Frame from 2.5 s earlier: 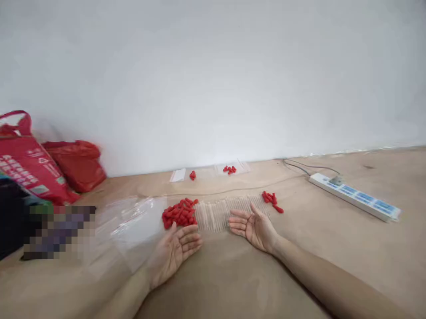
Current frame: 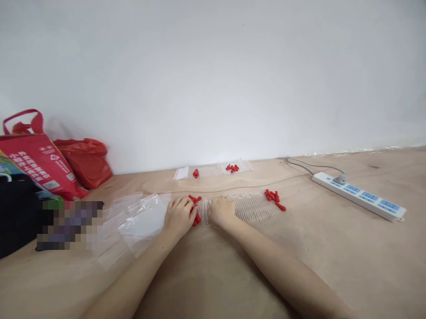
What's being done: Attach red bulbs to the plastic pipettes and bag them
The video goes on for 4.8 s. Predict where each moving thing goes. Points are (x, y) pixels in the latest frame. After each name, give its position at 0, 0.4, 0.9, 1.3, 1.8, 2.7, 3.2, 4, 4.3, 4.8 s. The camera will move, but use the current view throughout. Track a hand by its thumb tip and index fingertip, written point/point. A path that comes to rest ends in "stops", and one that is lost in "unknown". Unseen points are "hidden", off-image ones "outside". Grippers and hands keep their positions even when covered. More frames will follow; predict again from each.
red rubber bulb: hidden hidden (211, 222) (209, 224) (208, 225) (209, 236) (209, 229) (209, 229) (209, 231) (210, 234)
clear plastic pipette: hidden hidden (233, 210) (225, 220) (222, 224) (222, 233) (223, 228) (224, 227) (224, 229) (226, 232)
left hand: (195, 206)/(194, 210) (196, 201)/(194, 206) (208, 223)/(214, 221) (211, 225)/(212, 225) (212, 226)/(215, 225) (215, 235)/(217, 240) (213, 229)/(216, 229) (212, 230)/(215, 226) (214, 232)/(216, 233) (217, 236)/(218, 238)
right hand: (213, 208)/(214, 207) (218, 201)/(221, 200) (239, 215)/(232, 212) (231, 224)/(225, 224) (226, 230)/(221, 228) (227, 232)/(221, 235) (225, 232)/(221, 229) (233, 227)/(230, 229) (232, 228)/(231, 233) (232, 231)/(236, 240)

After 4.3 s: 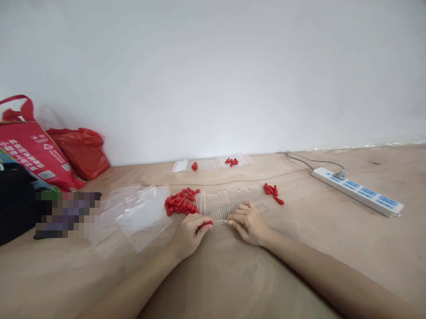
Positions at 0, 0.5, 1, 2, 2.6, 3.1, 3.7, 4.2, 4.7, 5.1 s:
red rubber bulb: (206, 223) (207, 226) (207, 223) (251, 186) stops
clear plastic pipette: (221, 222) (223, 225) (222, 222) (255, 199) stops
left hand: (212, 224)/(213, 225) (214, 228)/(215, 230) (214, 224)/(215, 224) (204, 215)/(205, 217) (203, 215)/(205, 217) (202, 199)/(199, 202) (201, 190)/(198, 196) (205, 218)/(211, 220) (208, 220)/(214, 220) (210, 224)/(217, 223)
right hand: (229, 221)/(228, 225) (229, 223)/(233, 232) (227, 222)/(230, 231) (255, 194)/(257, 190) (269, 186)/(269, 187) (270, 185)/(268, 185) (267, 181)/(266, 182) (231, 217)/(223, 214) (228, 222)/(220, 219) (228, 223)/(221, 223)

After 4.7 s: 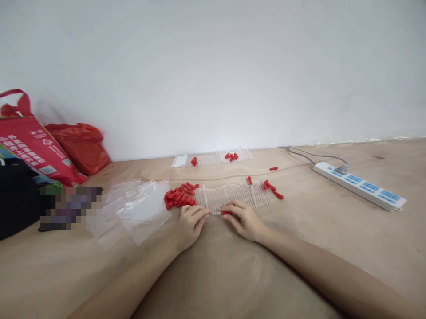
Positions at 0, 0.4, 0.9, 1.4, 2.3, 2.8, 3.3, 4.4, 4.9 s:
red rubber bulb: (226, 213) (226, 215) (228, 218) (229, 220) (237, 185) (256, 178) (258, 181) stops
clear plastic pipette: (214, 214) (216, 215) (218, 219) (217, 220) (222, 200) (257, 194) stops
red rubber bulb: (274, 168) (274, 168) (274, 168) (274, 168) (274, 168) (274, 168) (270, 169) (233, 208) (225, 213)
clear plastic pipette: hidden hidden hidden hidden hidden hidden hidden (211, 195) (215, 211)
left hand: (206, 215)/(213, 215) (208, 218)/(215, 217) (210, 220)/(216, 219) (212, 222)/(218, 222) (211, 217)/(211, 202) (208, 215)/(209, 216) (203, 208)/(200, 212) (207, 197)/(206, 200) (208, 213)/(212, 212)
right hand: (226, 216)/(219, 213) (226, 217)/(219, 217) (225, 222)/(221, 220) (224, 224)/(221, 222) (235, 187)/(233, 181) (251, 178)/(253, 177) (277, 173)/(269, 167) (232, 204)/(225, 201) (225, 214)/(219, 211)

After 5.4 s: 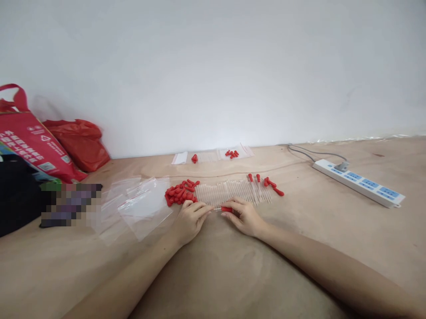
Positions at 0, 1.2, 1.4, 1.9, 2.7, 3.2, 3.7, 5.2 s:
red rubber bulb: (226, 209) (229, 216) (228, 216) (228, 201) (255, 176) stops
clear plastic pipette: (216, 209) (219, 216) (219, 216) (213, 212) (255, 192) stops
red rubber bulb: hidden hidden hidden hidden hidden hidden (272, 181) (228, 200)
left hand: (210, 211)/(215, 210) (213, 219)/(220, 217) (214, 219)/(221, 217) (215, 218)/(219, 207) (208, 210)/(210, 211) (207, 210)/(204, 214) (203, 206)/(203, 208) (207, 208)/(209, 210)
right hand: (224, 213)/(219, 210) (223, 221)/(222, 219) (222, 222)/(221, 220) (225, 204)/(224, 196) (251, 174)/(253, 171) (263, 180)/(272, 184) (273, 184)/(271, 185) (227, 204)/(221, 200)

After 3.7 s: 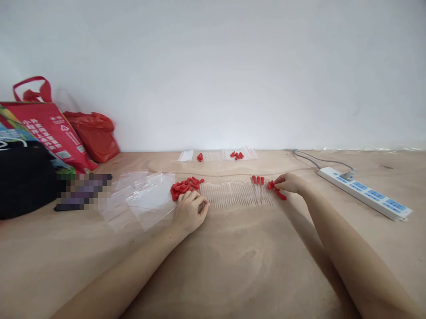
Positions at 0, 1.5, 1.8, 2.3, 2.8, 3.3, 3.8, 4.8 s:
red rubber bulb: (275, 184) (232, 198) (228, 204) (228, 208) (228, 211) (227, 213) (225, 213) (256, 176)
clear plastic pipette: hidden (217, 202) (217, 205) (218, 208) (219, 211) (220, 213) (218, 213) (259, 193)
left hand: (207, 203)/(206, 205) (211, 205)/(212, 207) (209, 207)/(213, 208) (209, 210)/(215, 211) (211, 213)/(217, 216) (213, 215)/(219, 215) (213, 214)/(219, 216) (213, 212)/(214, 212)
right hand: (277, 187)/(274, 188) (230, 202)/(224, 198) (226, 208)/(222, 207) (225, 211)/(220, 210) (226, 215)/(221, 215) (223, 218)/(221, 216) (222, 216)/(219, 216) (253, 178)/(253, 174)

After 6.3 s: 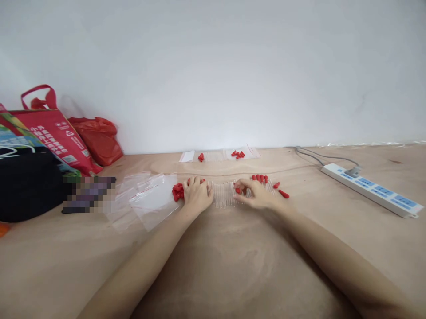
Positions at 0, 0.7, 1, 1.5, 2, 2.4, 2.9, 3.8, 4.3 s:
red rubber bulb: (238, 190) (233, 192) (233, 198) (230, 201) (230, 203) (230, 207) (229, 209) (228, 212) (231, 190)
clear plastic pipette: hidden (214, 179) (216, 200) (218, 203) (220, 205) (222, 207) (221, 209) (221, 212) (217, 201)
left hand: (210, 189)/(208, 191) (212, 181)/(212, 183) (209, 204)/(215, 201) (211, 205)/(217, 204) (212, 206)/(219, 203) (211, 208)/(222, 207) (210, 209)/(220, 210) (213, 213)/(219, 216) (217, 209)/(220, 196)
right hand: (235, 197)/(236, 192) (233, 196)/(229, 193) (233, 202)/(229, 200) (229, 204)/(224, 203) (227, 207)/(222, 205) (228, 210)/(224, 208) (227, 214)/(224, 212) (224, 215)/(222, 216) (227, 192)/(227, 185)

